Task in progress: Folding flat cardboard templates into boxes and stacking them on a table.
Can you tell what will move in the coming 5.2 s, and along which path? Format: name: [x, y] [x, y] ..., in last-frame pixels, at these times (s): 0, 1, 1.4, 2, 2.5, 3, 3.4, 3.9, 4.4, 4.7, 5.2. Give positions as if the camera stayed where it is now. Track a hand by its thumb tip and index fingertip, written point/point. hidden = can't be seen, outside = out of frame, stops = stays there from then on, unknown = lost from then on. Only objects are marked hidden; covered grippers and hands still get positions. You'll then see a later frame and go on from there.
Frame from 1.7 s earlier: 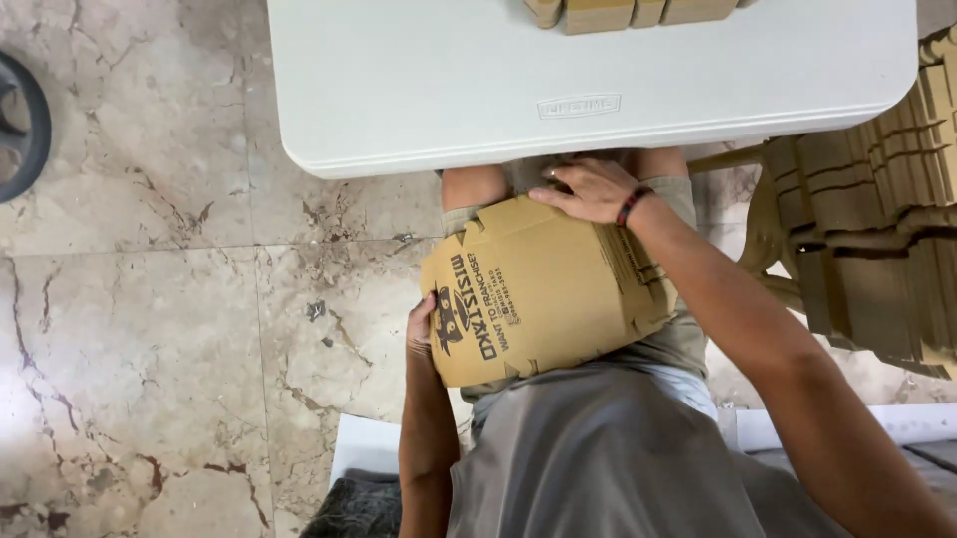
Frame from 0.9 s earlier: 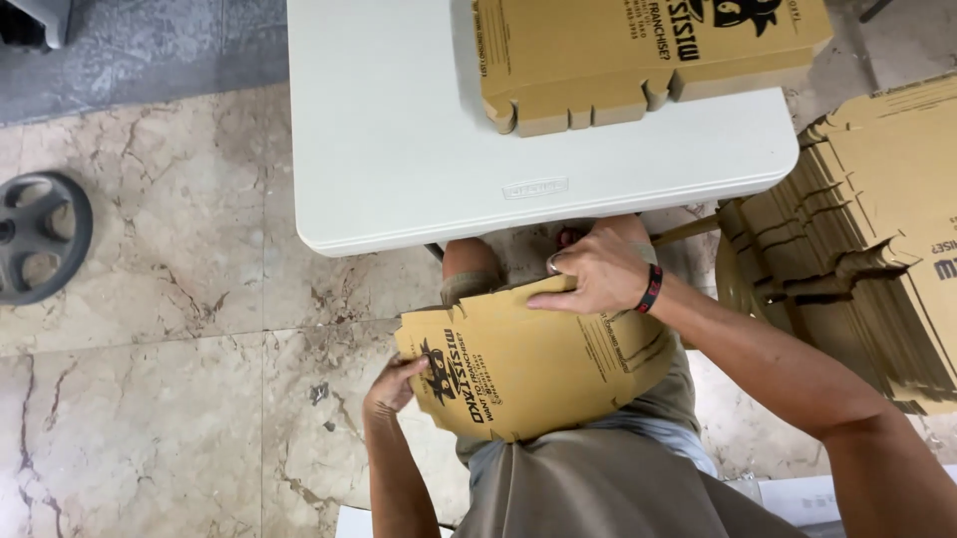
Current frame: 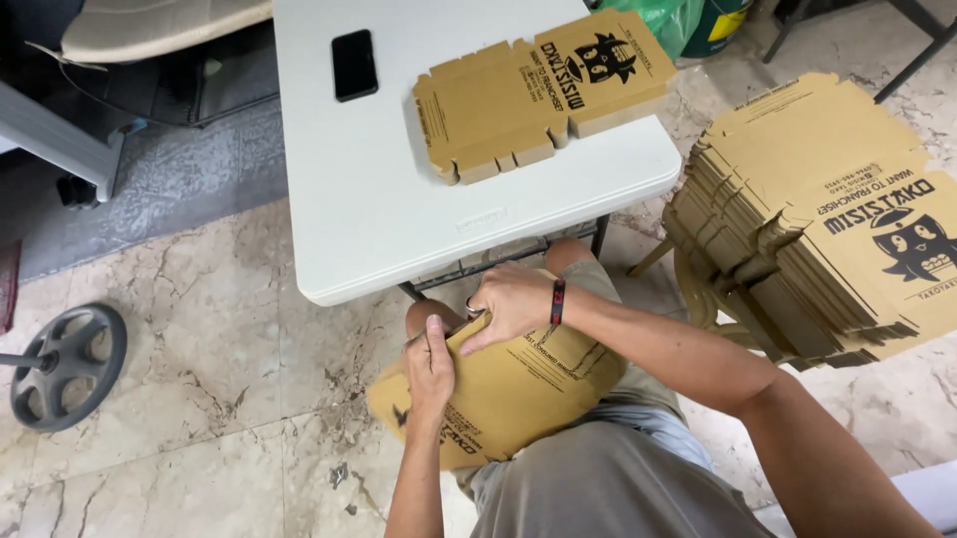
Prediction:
bundle of flat cardboard box templates: [493, 383] [464, 410] [463, 414] [473, 412] [469, 422] [478, 406] [486, 399] [494, 399] [482, 407] stops
left hand: [432, 320]/[457, 339] [424, 355]/[443, 386] [424, 357]/[441, 395] [432, 375]/[450, 389] [426, 372]/[432, 402] [400, 357]/[435, 383] [429, 345]/[458, 371] [415, 346]/[443, 381] [410, 344]/[428, 367] [405, 357]/[439, 381] [403, 351]/[434, 380]
right hand: [463, 350]/[506, 319] [476, 360]/[466, 338] [478, 364]/[499, 314] [486, 374]/[500, 336] [484, 356]/[459, 357] [435, 401]/[466, 351] [463, 392]/[496, 340] [445, 392]/[475, 356] [440, 382]/[473, 356] [438, 396]/[463, 363] [438, 394]/[464, 364]

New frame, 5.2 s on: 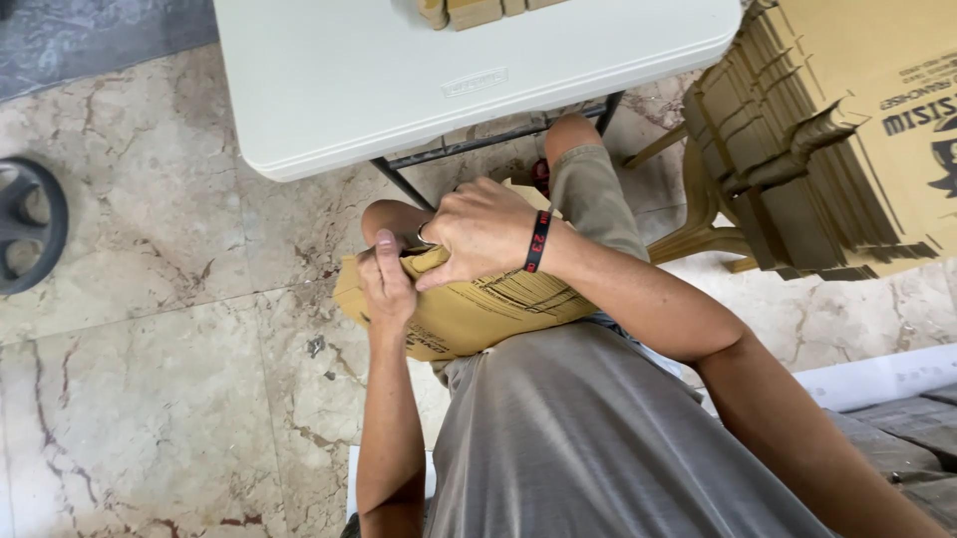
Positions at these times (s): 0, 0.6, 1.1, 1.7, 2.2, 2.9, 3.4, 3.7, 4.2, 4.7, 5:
bundle of flat cardboard box templates: [470, 305] [460, 299] [439, 303] [436, 289] [437, 304] [459, 276] [448, 274] [467, 275] [457, 284] [452, 295] [450, 298]
left hand: [378, 234]/[413, 267] outside/[538, 473] unknown
right hand: [419, 285]/[448, 253] [424, 279]/[468, 242] [418, 280]/[466, 247] [420, 264]/[472, 225] [413, 274]/[455, 244] [416, 231]/[461, 200] [432, 218]/[488, 182] [439, 238]/[492, 207] [425, 242]/[463, 219] [417, 267]/[461, 240] [410, 264]/[445, 237]

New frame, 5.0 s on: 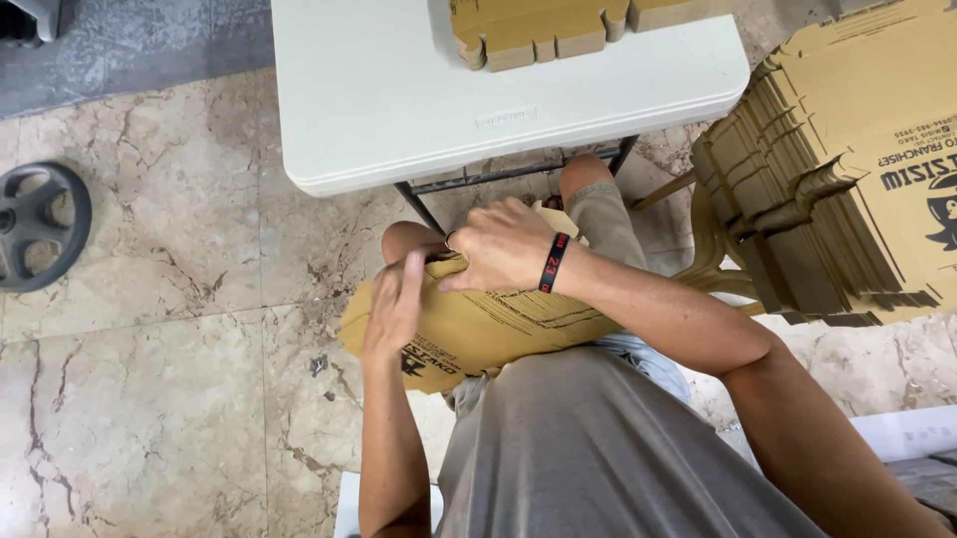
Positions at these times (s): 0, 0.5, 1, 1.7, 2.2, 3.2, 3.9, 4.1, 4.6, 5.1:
bundle of flat cardboard box templates: [476, 320] [472, 322] [476, 322] [481, 325] [480, 323] [498, 323] [500, 326] [497, 324] [489, 329] [487, 327]
left hand: [414, 255]/[439, 278] [410, 247]/[433, 284] [402, 253]/[428, 283] [393, 265]/[433, 286] [395, 269]/[429, 291] [384, 283]/[419, 314] [375, 290]/[416, 326] stops
right hand: [441, 285]/[473, 262] [441, 286]/[477, 265] [441, 298]/[475, 276] [443, 312]/[476, 282] [442, 316]/[480, 285] [572, 319]/[555, 308] [573, 323]/[550, 316] [571, 323]/[550, 317] [572, 315]/[562, 316] [578, 308]/[567, 309]

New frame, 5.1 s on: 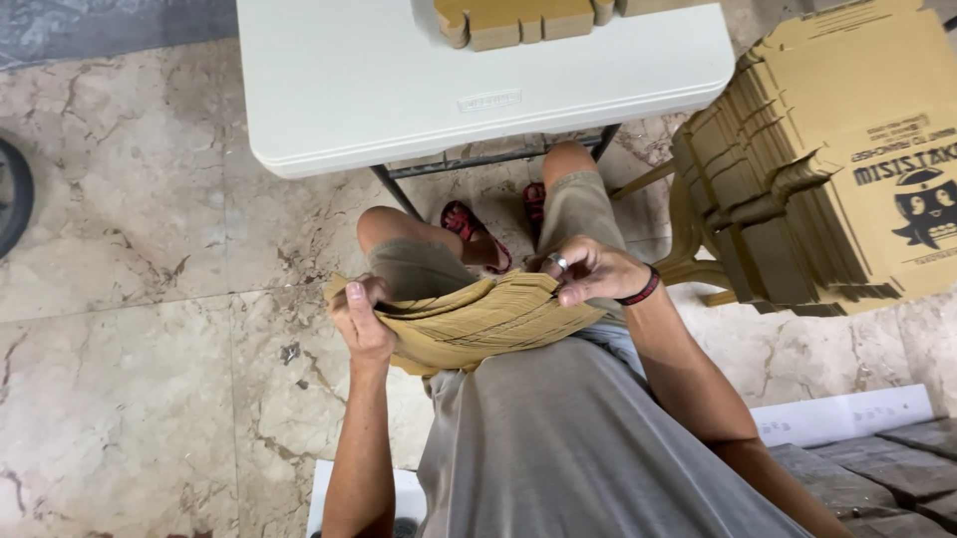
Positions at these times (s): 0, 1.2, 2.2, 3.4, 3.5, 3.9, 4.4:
right hand: [560, 303]/[548, 303] [551, 311]/[536, 310] [544, 307]/[518, 281] [538, 288]/[515, 273] [540, 290]/[516, 278] [536, 311]/[512, 277] [537, 302]/[515, 275]

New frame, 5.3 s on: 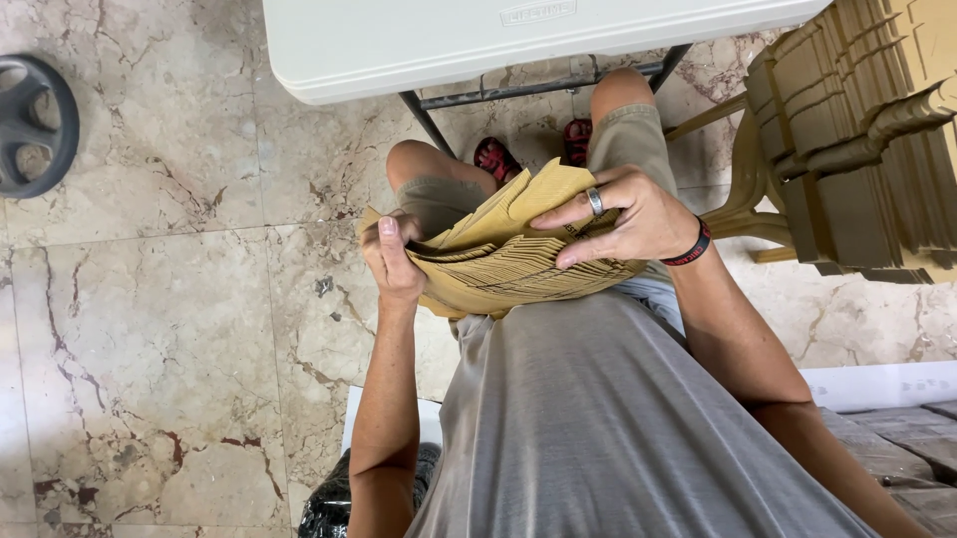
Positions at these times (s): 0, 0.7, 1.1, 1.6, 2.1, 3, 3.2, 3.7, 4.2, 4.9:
bundle of flat cardboard box templates: [501, 254] [500, 255] [496, 253] [498, 251] [492, 249] [483, 250] [482, 250] [474, 255] stops
left hand: [380, 221]/[418, 255] [381, 220]/[420, 255] [381, 217]/[421, 252] [384, 216]/[422, 252] [391, 218]/[426, 250] [392, 223]/[428, 246] [391, 222]/[428, 244] [395, 224]/[432, 244] [394, 222]/[423, 254] [397, 220]/[433, 242]
right hand: [557, 269]/[538, 227] [560, 237]/[539, 214] [551, 283]/[531, 223] [546, 271]/[530, 221] [545, 227]/[511, 221] [531, 267]/[510, 207] [524, 247]/[512, 203] [513, 289]/[486, 227] [512, 275]/[488, 226] [510, 228]/[468, 239]

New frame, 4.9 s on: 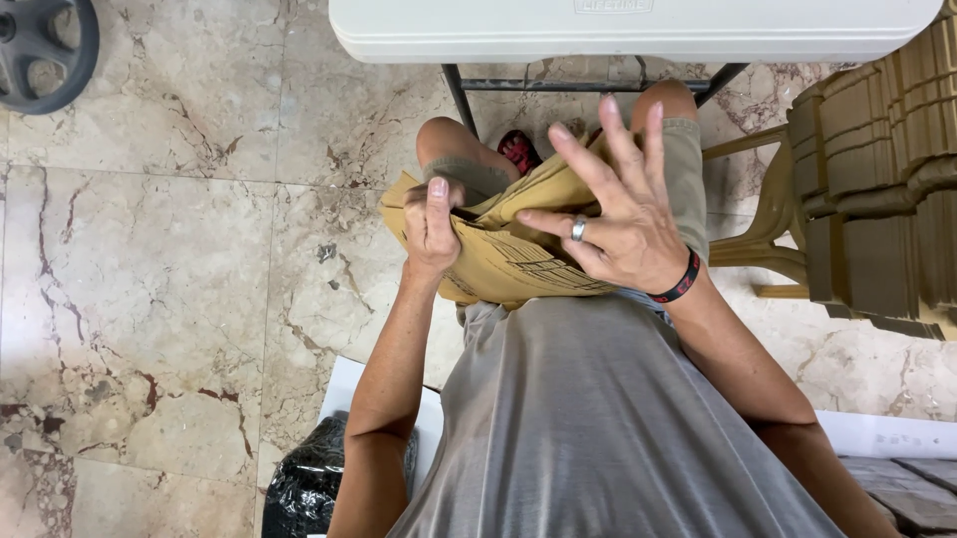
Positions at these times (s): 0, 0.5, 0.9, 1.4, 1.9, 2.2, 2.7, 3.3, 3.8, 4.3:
bundle of flat cardboard box templates: [511, 236] [505, 232] [503, 230] [500, 232] [502, 230] [522, 229] [528, 212] [562, 162] [557, 194] [561, 192]
few flat cardboard box templates: hidden hidden hidden hidden hidden hidden hidden [604, 206] outside outside
left hand: [439, 184]/[467, 214] [440, 183]/[462, 219] [440, 181]/[459, 219] [444, 179]/[445, 225] [445, 179]/[448, 225] [445, 159]/[470, 191] [606, 97]/[566, 126] [547, 144]/[547, 122] [538, 141]/[544, 115] [532, 142]/[517, 108]
right hand: [556, 209]/[515, 213] [531, 263]/[519, 204] [533, 230]/[522, 199] [531, 244]/[503, 202] [520, 251]/[507, 205] [543, 209]/[522, 213] [598, 182]/[602, 184] [688, 190]/[669, 182] [956, 174]/[940, 151] outside

